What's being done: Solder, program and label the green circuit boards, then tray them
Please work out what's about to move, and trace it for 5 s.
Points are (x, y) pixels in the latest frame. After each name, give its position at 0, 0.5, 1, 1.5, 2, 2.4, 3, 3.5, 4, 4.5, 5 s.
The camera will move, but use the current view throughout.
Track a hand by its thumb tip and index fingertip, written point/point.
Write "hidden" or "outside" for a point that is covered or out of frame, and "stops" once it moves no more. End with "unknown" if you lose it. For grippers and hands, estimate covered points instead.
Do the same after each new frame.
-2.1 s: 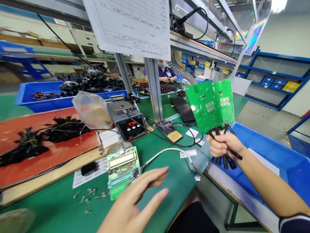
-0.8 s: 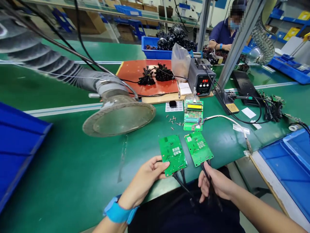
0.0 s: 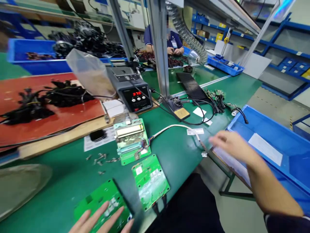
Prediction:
green circuit board with black cables: hidden hidden (222, 78) (171, 141) (170, 154) (171, 155) (168, 164) stops
green circuit board with black cables: hidden hidden (239, 69) (197, 137) (202, 139) (205, 143) (188, 144) (183, 148) stops
white barcode label sheet: (195, 131) (195, 131) (195, 131) (195, 131) (195, 131) (195, 131) (195, 131) (195, 131) (195, 131) (193, 133) (207, 133)
right hand: (207, 139)/(211, 145) (208, 100)/(211, 99) (241, 93)/(240, 98) (204, 171)/(201, 175) (211, 168)/(206, 161) (215, 171)/(207, 166) (202, 164)/(196, 167) (196, 162)/(197, 155) (210, 142)/(209, 138) (202, 136)/(200, 130) (216, 138)/(213, 135)

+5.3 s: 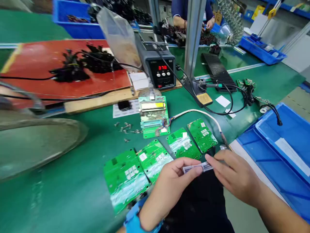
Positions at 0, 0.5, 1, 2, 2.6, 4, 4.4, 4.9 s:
white barcode label sheet: (198, 168) (173, 194) (155, 216) (135, 229) (131, 226) outside outside (134, 214)
left hand: (203, 167)/(201, 163) (175, 197)/(177, 182) (159, 213)/(166, 205) (137, 224)/(149, 213) (127, 221)/(138, 207) outside (93, 230)/(111, 222) (119, 224)/(127, 226)
right hand: (217, 169)/(203, 158) (186, 188)/(178, 185) (166, 207)/(154, 207) (141, 220)/(142, 220) (138, 212)/(124, 220) (121, 161)/(125, 164) (124, 152)/(125, 146) (123, 162)/(122, 160)

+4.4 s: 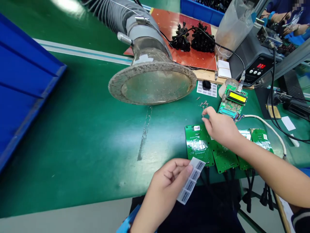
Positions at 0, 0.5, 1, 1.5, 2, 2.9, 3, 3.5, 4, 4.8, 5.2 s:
white barcode label sheet: (191, 181) (212, 174) (218, 171) (218, 168) hidden hidden hidden (206, 158) (205, 159) (214, 175) (220, 188)
small white barcode sticker: (197, 128) (196, 128) (196, 128) (197, 128) (197, 128) (195, 129) (196, 129) (192, 129) (189, 131) (191, 128) (191, 128)
left hand: (194, 166)/(193, 168) (208, 174)/(210, 179) (215, 171)/(215, 174) (213, 168)/(215, 173) (200, 148)/(201, 153) (199, 156)/(201, 156) (199, 157)/(200, 154) (200, 163)/(203, 160) (199, 161)/(203, 161) (220, 166)/(216, 175) (229, 172)/(224, 182)
right hand: (205, 121)/(204, 116) (201, 128)/(196, 126) (198, 128)/(196, 129) (201, 130)/(198, 125) (202, 128)/(198, 126) (199, 127)/(200, 131) (200, 127)/(201, 131) (196, 128)/(195, 131) (194, 129)/(192, 128) (228, 175)/(218, 176) (239, 187)/(230, 186)

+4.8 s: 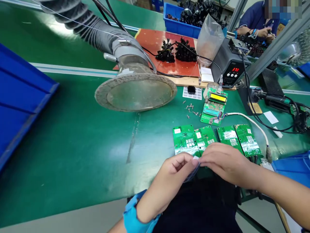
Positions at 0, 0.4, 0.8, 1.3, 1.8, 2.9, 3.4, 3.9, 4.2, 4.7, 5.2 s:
white barcode label sheet: (193, 168) (200, 180) (208, 163) hidden hidden hidden (206, 157) (228, 166) (235, 164) (236, 159) (229, 160)
left hand: (199, 159)/(197, 169) (208, 164)/(205, 175) (206, 162)/(208, 169) (206, 159)/(206, 161) (205, 157)/(205, 158) (207, 155)/(206, 157) (206, 141)/(203, 149) (228, 170)/(232, 164) (233, 161)/(236, 167) (233, 156)/(238, 153) (230, 151)/(226, 159)
right hand: (205, 166)/(197, 168) (217, 176)/(209, 176) (205, 131)/(204, 135) (208, 132)/(203, 140) (207, 132)/(202, 139) (209, 128)/(198, 130) (215, 157)/(210, 148) (235, 169)/(231, 169) (241, 165)/(240, 164) (243, 157)/(241, 155) (249, 153)/(246, 153)

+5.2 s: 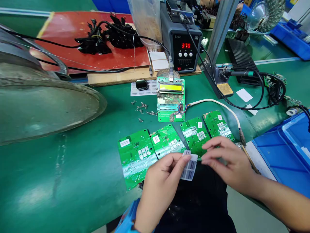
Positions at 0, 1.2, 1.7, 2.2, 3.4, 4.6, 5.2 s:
white barcode label sheet: (189, 166) (206, 161) (206, 161) (206, 159) (217, 161) (220, 153) (220, 154)
left hand: (187, 156)/(187, 165) (204, 163)/(202, 166) (205, 162)/(202, 166) (206, 161)/(203, 162) (226, 154)/(218, 153) (223, 149)/(217, 147) (223, 150)/(216, 147)
right hand: (207, 154)/(203, 156) (200, 125)/(201, 127) (200, 124)/(201, 127) (205, 120)/(199, 113) (221, 112)/(223, 115) (218, 114)/(221, 117) (221, 115)/(219, 116)

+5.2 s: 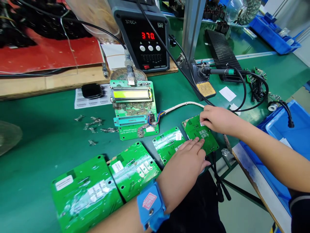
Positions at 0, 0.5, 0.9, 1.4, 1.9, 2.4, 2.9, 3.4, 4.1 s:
green circuit board with black cables: (87, 195) (87, 195) (87, 195) (87, 195) (87, 195) outside outside outside outside
green circuit board with black cables: (134, 170) (134, 170) (134, 170) (134, 170) (134, 170) (131, 192) (105, 198) (90, 211) (90, 211)
green circuit board with black cables: (169, 145) (169, 145) (169, 145) (169, 145) (169, 145) (169, 145) (169, 145) (175, 156) (148, 157)
white barcode label sheet: (207, 168) (201, 169) (225, 156) (246, 111) (247, 114) (247, 114) (247, 114) (247, 114) hidden
left hand: (209, 164)/(201, 160) (210, 160)/(204, 159) (223, 169)/(222, 151) outside/(104, 226) outside unknown
right hand: (205, 121)/(203, 122) (213, 120)/(204, 116) (242, 154)/(236, 140) (252, 103)/(254, 101) (184, 232)/(181, 214) (178, 231)/(171, 207) (157, 210)/(152, 191) (186, 189)/(183, 171) (180, 160)/(184, 145)

